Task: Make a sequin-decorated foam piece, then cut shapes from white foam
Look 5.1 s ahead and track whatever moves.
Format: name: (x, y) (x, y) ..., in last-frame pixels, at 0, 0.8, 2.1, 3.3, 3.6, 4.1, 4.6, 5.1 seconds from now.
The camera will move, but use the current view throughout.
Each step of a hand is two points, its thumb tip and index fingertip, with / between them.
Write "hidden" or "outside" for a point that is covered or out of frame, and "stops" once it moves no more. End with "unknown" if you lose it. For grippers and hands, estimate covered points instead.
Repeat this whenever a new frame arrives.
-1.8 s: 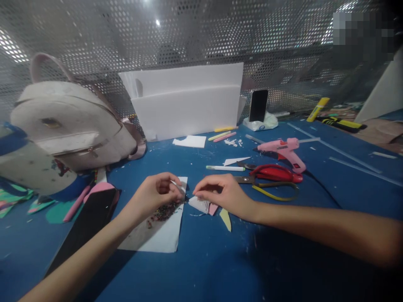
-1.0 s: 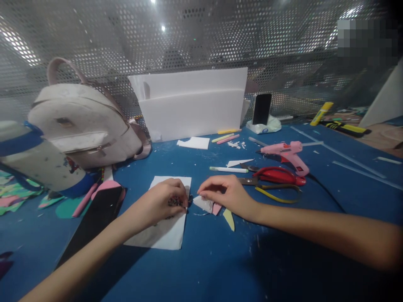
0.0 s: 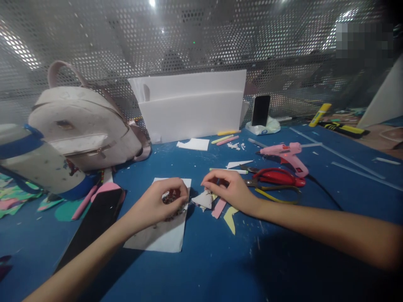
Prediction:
left hand: (185, 196)/(187, 203) (192, 199)/(194, 205) (192, 197)/(195, 202) (190, 196)/(192, 202) (192, 197)/(194, 203) (197, 212)/(197, 211) (194, 212)/(200, 215) (197, 213)/(201, 213)
right hand: (205, 183)/(203, 187) (210, 177)/(205, 187) (199, 197)/(200, 199) (199, 200)/(201, 203) (197, 198)/(199, 201) (201, 195)/(202, 199) stops

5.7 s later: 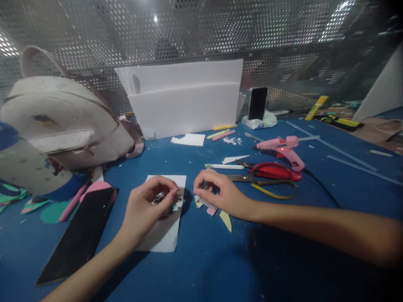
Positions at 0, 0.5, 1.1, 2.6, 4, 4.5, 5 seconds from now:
small white foam piece: (203, 199) (207, 203) (208, 206) (208, 206) (208, 200) stops
left hand: (178, 191)/(178, 193) (184, 205)/(183, 202) (186, 208)/(185, 199) (188, 207)/(191, 209) (176, 193)/(180, 196) (178, 201)/(179, 206) (178, 201)/(177, 204)
right hand: (196, 190)/(197, 194) (195, 206)/(198, 208) (195, 208)/(196, 210) (194, 210)/(195, 209) (197, 200)/(197, 204) stops

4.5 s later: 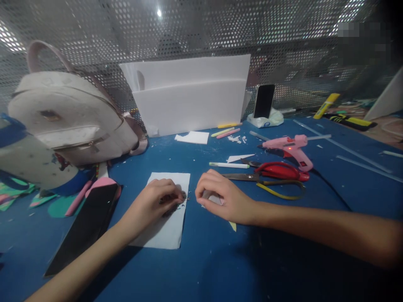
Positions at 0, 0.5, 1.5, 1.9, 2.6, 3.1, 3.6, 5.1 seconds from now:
left hand: (183, 199)/(183, 203) (182, 199)/(181, 202) (190, 203)/(190, 200) stops
right hand: (202, 200)/(201, 203) (202, 201)/(201, 203) (199, 207)/(200, 207) stops

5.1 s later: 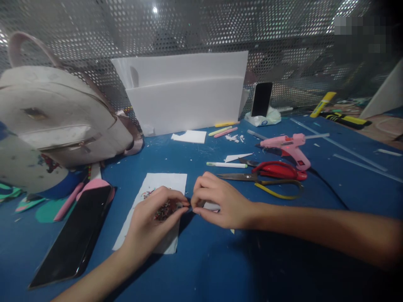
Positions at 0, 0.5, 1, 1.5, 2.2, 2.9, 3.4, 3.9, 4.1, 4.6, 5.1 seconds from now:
left hand: (186, 207)/(187, 204) (197, 210)/(199, 212) (187, 209)/(190, 212) (186, 207)/(186, 205) (187, 209)/(186, 205) (188, 212)/(190, 209) (190, 214)/(191, 215) (190, 214)/(192, 219) (191, 214)/(191, 218) (192, 215)/(192, 221) (189, 210)/(192, 215)
right hand: (196, 210)/(197, 211) (197, 200)/(198, 203) (197, 200)/(199, 203) (199, 208)/(200, 211) (196, 213)/(198, 213) stops

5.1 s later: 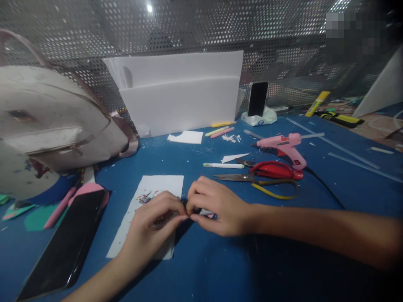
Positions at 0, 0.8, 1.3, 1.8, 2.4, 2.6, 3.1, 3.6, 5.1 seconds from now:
left hand: (186, 214)/(188, 219) (170, 206)/(173, 210) (169, 207)/(172, 211) (170, 208)/(172, 211) (169, 206)/(167, 212) (169, 205)/(171, 209) (171, 209)/(175, 212) (171, 207)/(173, 211) (181, 215)/(183, 217)

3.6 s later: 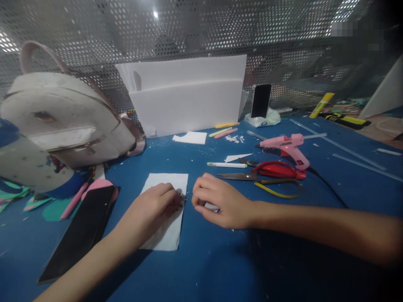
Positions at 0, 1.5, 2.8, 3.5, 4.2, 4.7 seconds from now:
left hand: (176, 203)/(178, 206) (186, 210)/(188, 211) (187, 211)/(190, 211) (187, 210)/(189, 209) (186, 211)/(189, 211) (188, 210)/(192, 213)

